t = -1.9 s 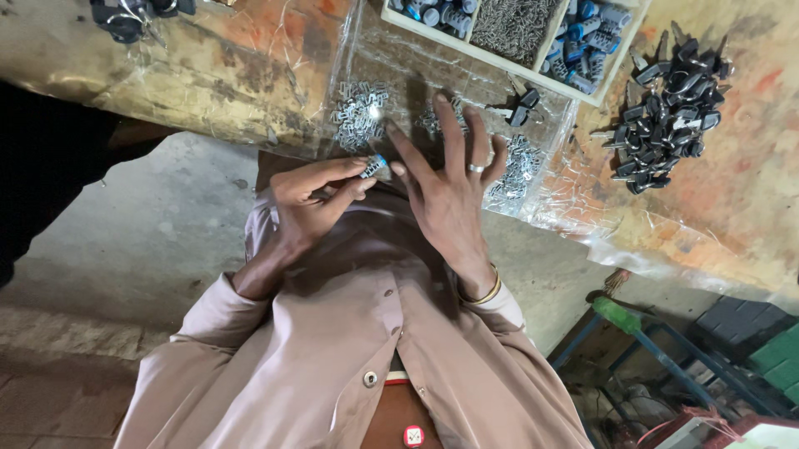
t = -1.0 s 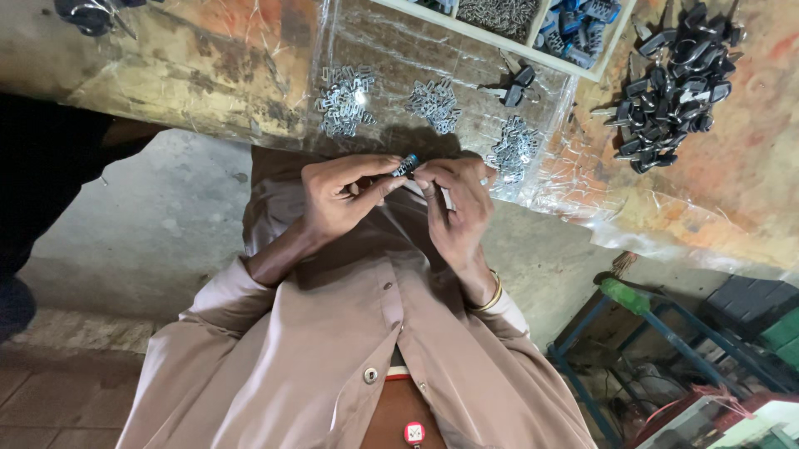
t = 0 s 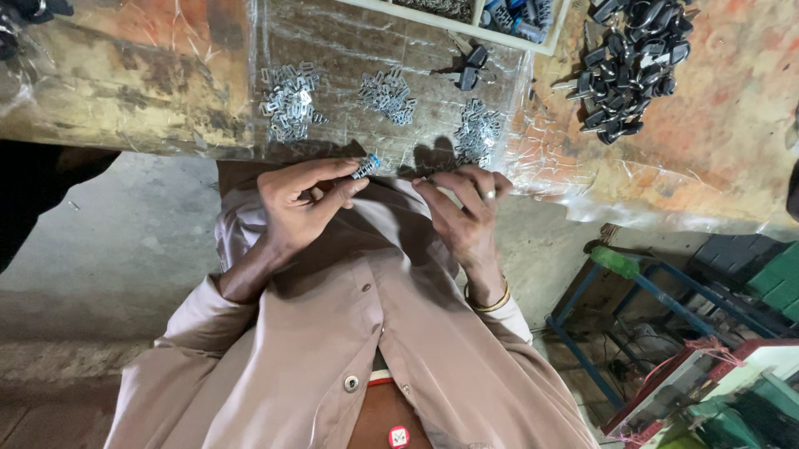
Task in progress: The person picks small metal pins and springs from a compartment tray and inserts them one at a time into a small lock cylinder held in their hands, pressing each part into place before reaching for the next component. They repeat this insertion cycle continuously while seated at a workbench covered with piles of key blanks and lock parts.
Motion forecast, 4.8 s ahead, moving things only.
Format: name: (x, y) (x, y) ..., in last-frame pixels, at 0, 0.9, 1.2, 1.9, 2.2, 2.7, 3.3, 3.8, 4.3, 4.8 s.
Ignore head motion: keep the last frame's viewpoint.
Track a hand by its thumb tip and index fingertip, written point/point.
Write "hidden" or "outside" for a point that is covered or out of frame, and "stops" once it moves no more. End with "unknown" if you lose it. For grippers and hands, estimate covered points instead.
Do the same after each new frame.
blue-capped lock cylinder: (367, 166) (377, 165) (363, 162) (360, 157) (368, 160) (327, 153) (329, 152) (382, 161) (389, 162) (376, 173)
left hand: (356, 183)/(352, 165) (360, 181)/(361, 166) (353, 178)/(345, 160) (352, 174)/(347, 153) (354, 175)/(352, 157) (323, 172)/(312, 153) (326, 170)/(315, 152) (374, 177)/(366, 156) (371, 182)/(372, 171) (376, 182)/(375, 161)
right hand: (421, 190)/(417, 181) (385, 185)/(388, 174) (398, 162)/(413, 136) (381, 178)/(384, 170) (373, 176)/(389, 154) (353, 167)/(366, 128) (367, 180)/(370, 155) (401, 172)/(404, 163) (389, 184)/(408, 146) (466, 96)/(488, 67)

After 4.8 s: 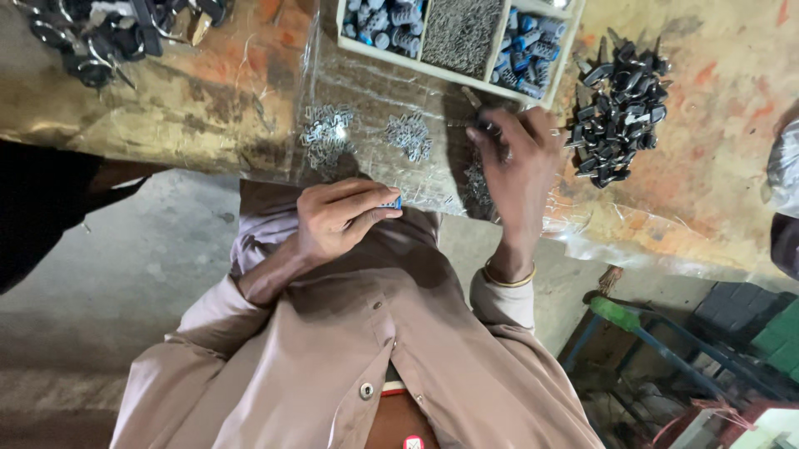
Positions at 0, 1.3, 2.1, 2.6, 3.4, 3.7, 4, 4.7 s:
blue-capped lock cylinder: hidden hidden hidden hidden (426, 23) (441, 27) (446, 28) (436, 45)
pair of black-headed keys: hidden hidden (571, 147) (580, 149) (509, 128) (476, 117) (478, 113) (483, 101)
left hand: (389, 211)/(391, 192) (395, 208)/(390, 188) (473, 78)/(466, 59) (502, 43)/(490, 29) (432, 46)/(438, 16) (438, 41)/(444, 12) (436, 39)/(441, 12) (432, 56)/(429, 29)

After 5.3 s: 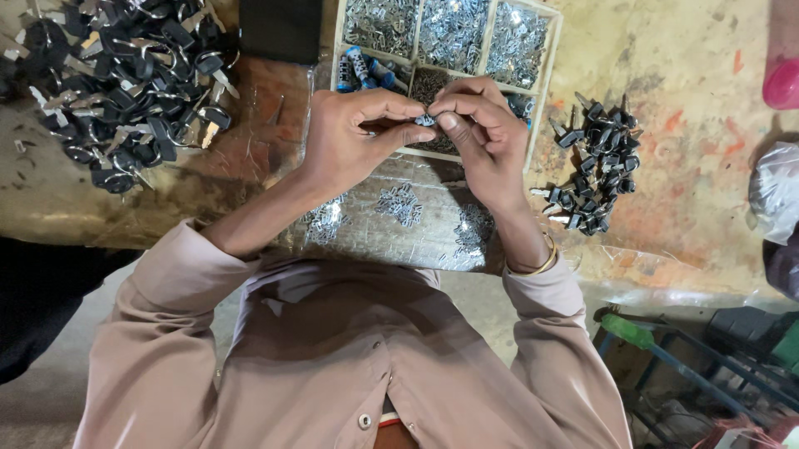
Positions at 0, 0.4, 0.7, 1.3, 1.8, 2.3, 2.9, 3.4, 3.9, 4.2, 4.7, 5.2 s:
blue-capped lock cylinder: (424, 120) (427, 120) (426, 121) (436, 122) (434, 126) (431, 131) (439, 127) (437, 129) (434, 127) (436, 126) (442, 124) (435, 122)
left hand: (423, 128)/(419, 108) (428, 132)/(421, 110) (428, 130)/(422, 108) (428, 134)/(422, 112) (431, 140)/(432, 76) (429, 141)/(432, 83) (428, 132)/(429, 112) stops
right hand: (441, 120)/(436, 109) (440, 119)/(436, 109) (439, 124)/(437, 111) (448, 126)/(463, 118) (448, 130)/(441, 116) (447, 141)/(442, 121) (461, 116)/(465, 108) (450, 125)/(445, 116) (447, 128)/(444, 116) (449, 131)/(448, 115) (460, 117)/(461, 109) (450, 122)/(449, 111)

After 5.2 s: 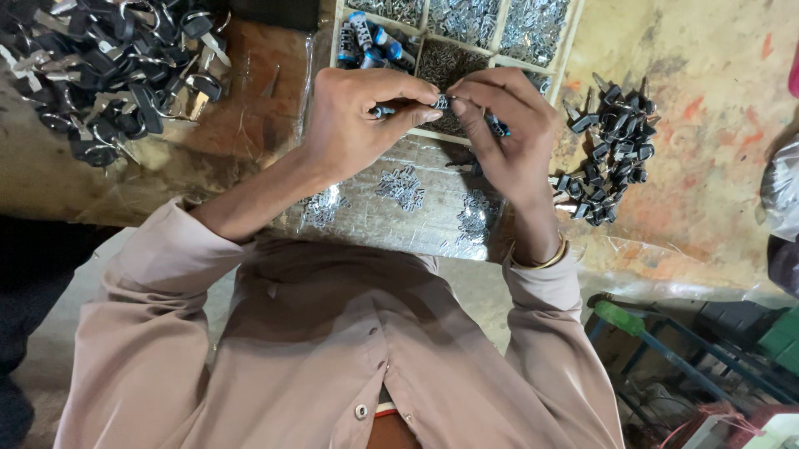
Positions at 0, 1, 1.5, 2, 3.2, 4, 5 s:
right hand: (457, 102)/(457, 90) (466, 106)/(465, 92) (458, 107)/(457, 92) (476, 114)/(451, 81) (470, 99)/(466, 88) (462, 95)/(463, 83) (461, 102)/(456, 89)

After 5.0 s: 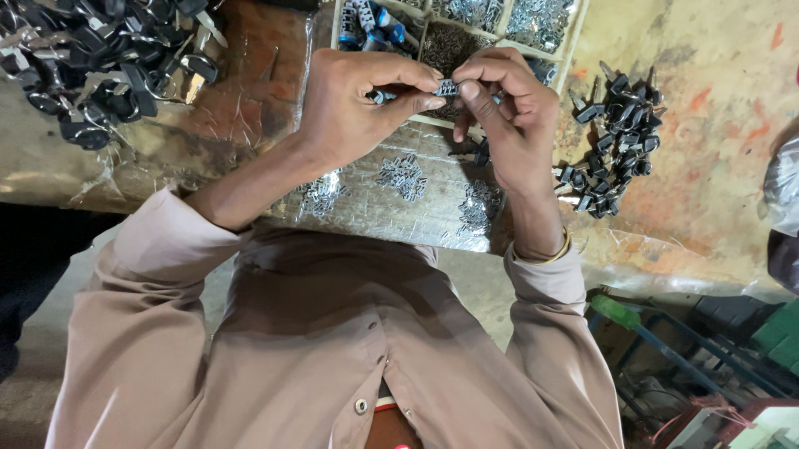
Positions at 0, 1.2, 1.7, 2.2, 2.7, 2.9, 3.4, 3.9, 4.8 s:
blue-capped lock cylinder: (446, 87) (452, 81) (445, 83) (363, 232) (375, 223) (381, 224) (372, 220) (368, 218) (364, 220)
left hand: (433, 96)/(430, 80) (438, 92)/(434, 72) (428, 95)/(419, 74) (354, 240)/(346, 221) (366, 234)/(362, 218) (367, 234)/(366, 220) (363, 232)/(358, 219) (359, 230)/(355, 218) (359, 230)/(349, 217)
right hand: (464, 90)/(459, 77) (502, 82)/(502, 46) (473, 165)/(486, 149) (431, 248)/(436, 245) (397, 234)/(396, 215) (391, 233)/(402, 206) (388, 231)/(398, 217) (382, 228)/(377, 217) (396, 237)/(397, 230)

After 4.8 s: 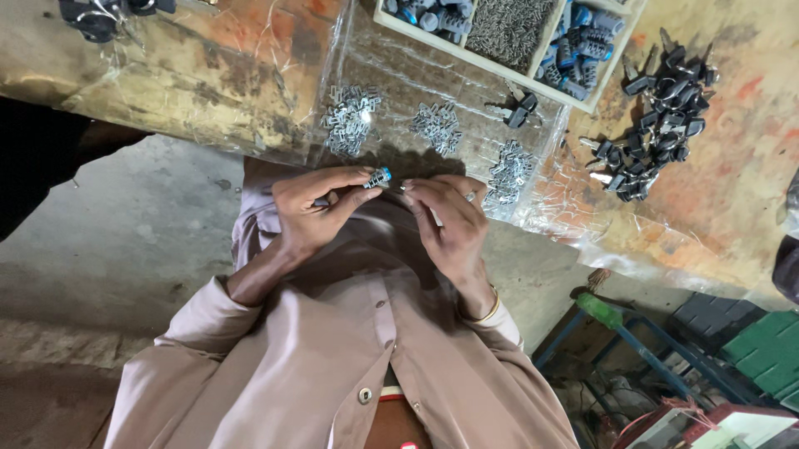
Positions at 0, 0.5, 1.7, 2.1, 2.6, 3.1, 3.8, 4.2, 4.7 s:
blue-capped lock cylinder: (377, 178) (389, 176) (399, 184) (402, 185) (403, 189) (396, 187) (401, 186) (402, 194) (396, 191)
left hand: (371, 189)/(363, 174) (380, 189)/(373, 171) (390, 196)/(385, 178) (382, 197)/(387, 181) (392, 200)/(391, 185) (387, 198)/(382, 181) (388, 199)/(388, 183) (385, 205)/(387, 196) (389, 203)/(382, 189)
right hand: (410, 200)/(412, 192) (403, 186)/(422, 173) (424, 193)/(422, 181) (407, 198)/(424, 173) (426, 194)/(436, 171) (424, 208)/(427, 195) (405, 201)/(426, 191) (412, 218)/(416, 200) (434, 214)/(481, 183)

